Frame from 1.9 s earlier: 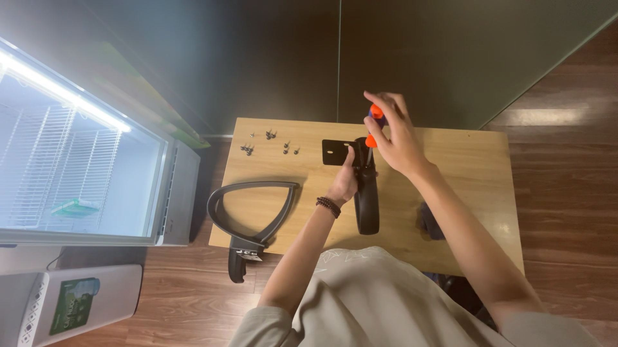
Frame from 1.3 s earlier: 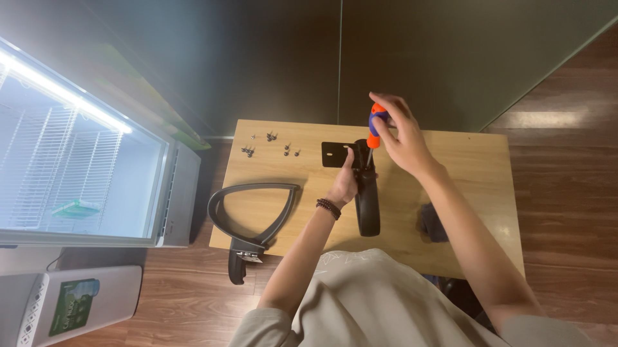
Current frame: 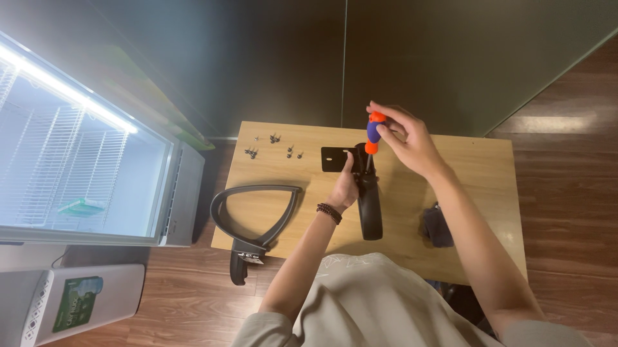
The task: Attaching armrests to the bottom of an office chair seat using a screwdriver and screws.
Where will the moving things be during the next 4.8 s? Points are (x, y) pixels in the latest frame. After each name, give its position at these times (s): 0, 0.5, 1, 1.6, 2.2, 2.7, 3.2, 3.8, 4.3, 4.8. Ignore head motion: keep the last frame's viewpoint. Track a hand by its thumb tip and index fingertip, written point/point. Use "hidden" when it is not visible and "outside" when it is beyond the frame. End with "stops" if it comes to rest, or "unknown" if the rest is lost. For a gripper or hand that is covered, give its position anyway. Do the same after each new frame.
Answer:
right hand: (378, 127)/(371, 105) (371, 128)/(375, 111) (368, 136)/(368, 115) (370, 137)/(369, 113) (370, 135)/(373, 115) (373, 134)/(369, 115) (375, 137)/(364, 115) (369, 136)/(360, 111) (366, 137)/(361, 113) (365, 145)/(358, 118)

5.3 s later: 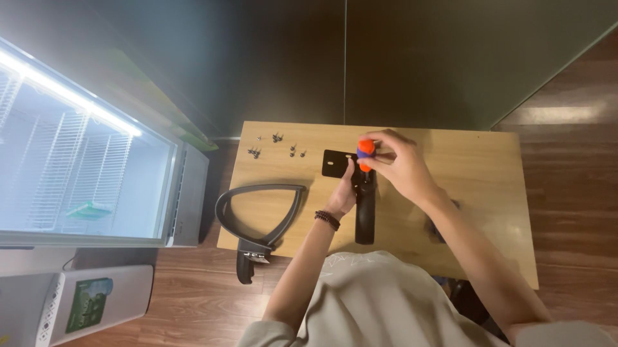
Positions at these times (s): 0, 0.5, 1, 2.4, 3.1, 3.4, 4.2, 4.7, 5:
orange and blue screwdriver: (365, 160) (380, 149) (359, 190) (338, 187) (351, 179) (363, 189) hidden hidden hidden
black loop armrest with bracket: (365, 199) (356, 196) (349, 197) (354, 188) (360, 184) stops
black office chair seat: (244, 270) (244, 270) (244, 270) (244, 270) (244, 270) (244, 270) (244, 270) (282, 312) (294, 311)
left hand: (349, 160)/(369, 165) (341, 167)/(363, 171) (311, 187)/(331, 181) (316, 200)/(324, 201) (284, 214)/(295, 209) (273, 229)/(283, 222) (254, 298)/(260, 291) (304, 306)/(301, 301) (328, 322)/(311, 294)
right hand: (362, 161)/(363, 138) (386, 142)/(390, 115) (342, 193)/(348, 184) (317, 195)/(333, 176) (343, 183)/(341, 172) (338, 182)/(342, 171) (241, 302)/(237, 297) (292, 294)/(291, 288) (291, 298)/(292, 292)

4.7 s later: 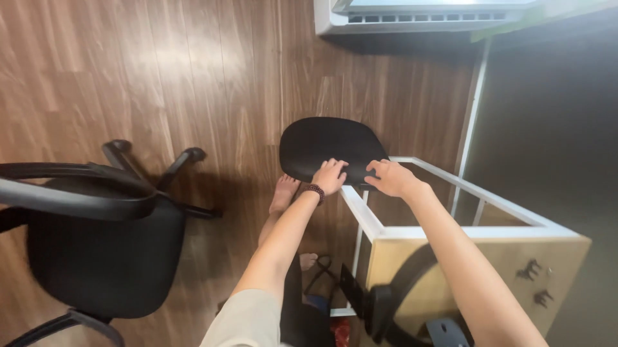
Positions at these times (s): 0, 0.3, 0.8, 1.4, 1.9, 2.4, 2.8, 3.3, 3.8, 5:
black office chair seat: (332, 152) (335, 164) (337, 160) (326, 142) (362, 112) (577, 330) (592, 320) (505, 281) (459, 239) (485, 252)
left hand: (345, 175)/(346, 165) (337, 205)/(355, 173) (334, 193)/(354, 171) (350, 163)/(353, 119) (408, 182)/(418, 114) (594, 250)/outside outside outside outside/(597, 218) outside
right hand: (367, 178)/(369, 169) (358, 171)/(360, 162) (350, 171)/(353, 162) (371, 124)/(391, 133) (429, 111)/(427, 103) outside outside outside (560, 299)/(587, 286) (466, 242)/(462, 219)

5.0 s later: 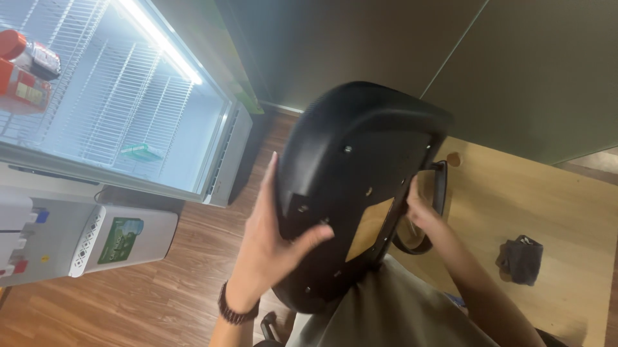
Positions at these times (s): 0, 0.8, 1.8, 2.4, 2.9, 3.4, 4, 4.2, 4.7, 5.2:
orange and blue screwdriver: (420, 189) (420, 189) (420, 189) (420, 189) (420, 189) (420, 189) (420, 189) (420, 189) (420, 189) (400, 190)
black loop armrest with bracket: (423, 207) (423, 207) (517, 199) (613, 244) (614, 235) (599, 232) stops
black office chair seat: (359, 193) (333, 191) (342, 186) (421, 211) (435, 217) (434, 216) (437, 210) (451, 217) (512, 249) (507, 271)
left hand: (336, 236)/(274, 157) (254, 193)/(254, 187) (258, 186)/(259, 178) (339, 180)/(336, 175) (353, 189)/(350, 184) (354, 191)/(350, 182) (357, 180)/(355, 170) (360, 173)/(354, 165) (347, 209)/(345, 200) (386, 210)/(390, 206)
right hand: (418, 193)/(395, 189) (464, 197)/(449, 197) (463, 204)/(473, 198) (542, 221)/(547, 226) (533, 212)/(541, 212) (524, 206)/(529, 210) (529, 223)/(518, 227) (544, 247)/(524, 243) (594, 332)/(595, 324) outside

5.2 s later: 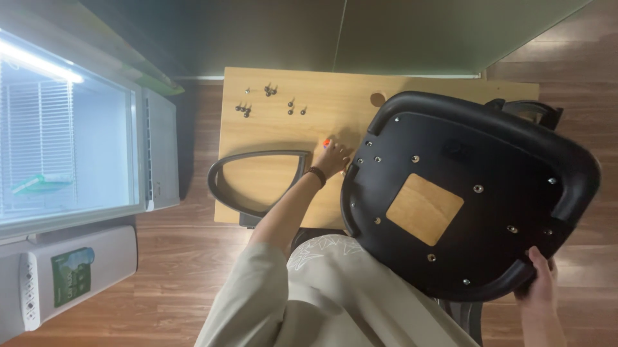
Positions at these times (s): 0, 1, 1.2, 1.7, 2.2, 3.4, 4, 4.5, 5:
orange and blue screwdriver: (335, 154) (275, 212) (274, 215) (282, 208) (278, 195) (262, 166) (253, 162) (253, 154) (240, 156)
black loop armrest with bracket: (258, 183) (260, 183) (263, 182) (262, 185) (254, 176) (264, 165) (262, 176) (260, 179) (250, 175)
black office chair seat: (462, 193) (405, 165) (410, 164) (407, 168) (411, 166) (380, 168) (354, 169) stops
left hand: (343, 164)/(346, 159) (278, 225)/(272, 205) (268, 233)/(268, 206) (279, 230)/(276, 204) (282, 220)/(276, 197) (285, 184)/(274, 170) (274, 173)/(267, 167) (272, 165)/(268, 159) (259, 159)/(256, 159)
right hand: (530, 248)/(533, 241) (475, 188)/(472, 181) (480, 186)/(476, 180) (476, 187)/(471, 191) (484, 184)/(476, 185) (452, 177)/(450, 169) (416, 181)/(425, 173) (397, 167)/(403, 151) (312, 143)/(309, 122)

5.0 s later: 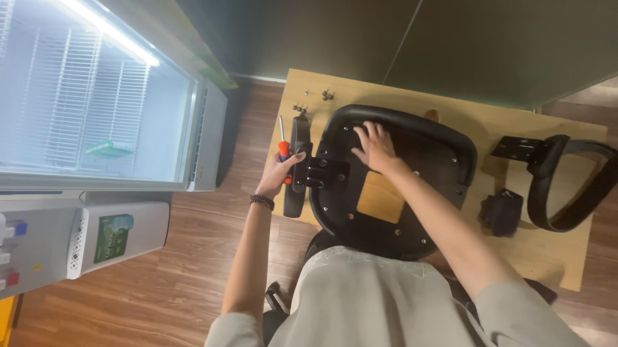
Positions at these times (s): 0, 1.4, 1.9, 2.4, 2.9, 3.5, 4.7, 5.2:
orange and blue screwdriver: (284, 150) (310, 155) (316, 153) (316, 155) (315, 158) (317, 157) (330, 131) (429, 109)
black loop armrest with bracket: (298, 167) (313, 177) (319, 173) (318, 172) (315, 174) (315, 176) (318, 180) (311, 176)
black office chair seat: (393, 181) (407, 191) (413, 187) (410, 184) (407, 181) (407, 181) (407, 181) (417, 187)
left hand: (303, 155)/(299, 156) (327, 163)/(322, 159) (333, 171)/(330, 161) (335, 173)/(330, 163) (334, 175)/(334, 161) (333, 175)/(332, 162) (321, 165)/(332, 161) (346, 179)/(326, 162)
right hand: (353, 151)/(354, 129) (378, 132)/(364, 106) (378, 133)/(368, 102) (367, 131)/(367, 101) (305, 147)/(318, 146) (314, 137)/(326, 139) (336, 96)/(333, 109) (390, 141)/(384, 100)

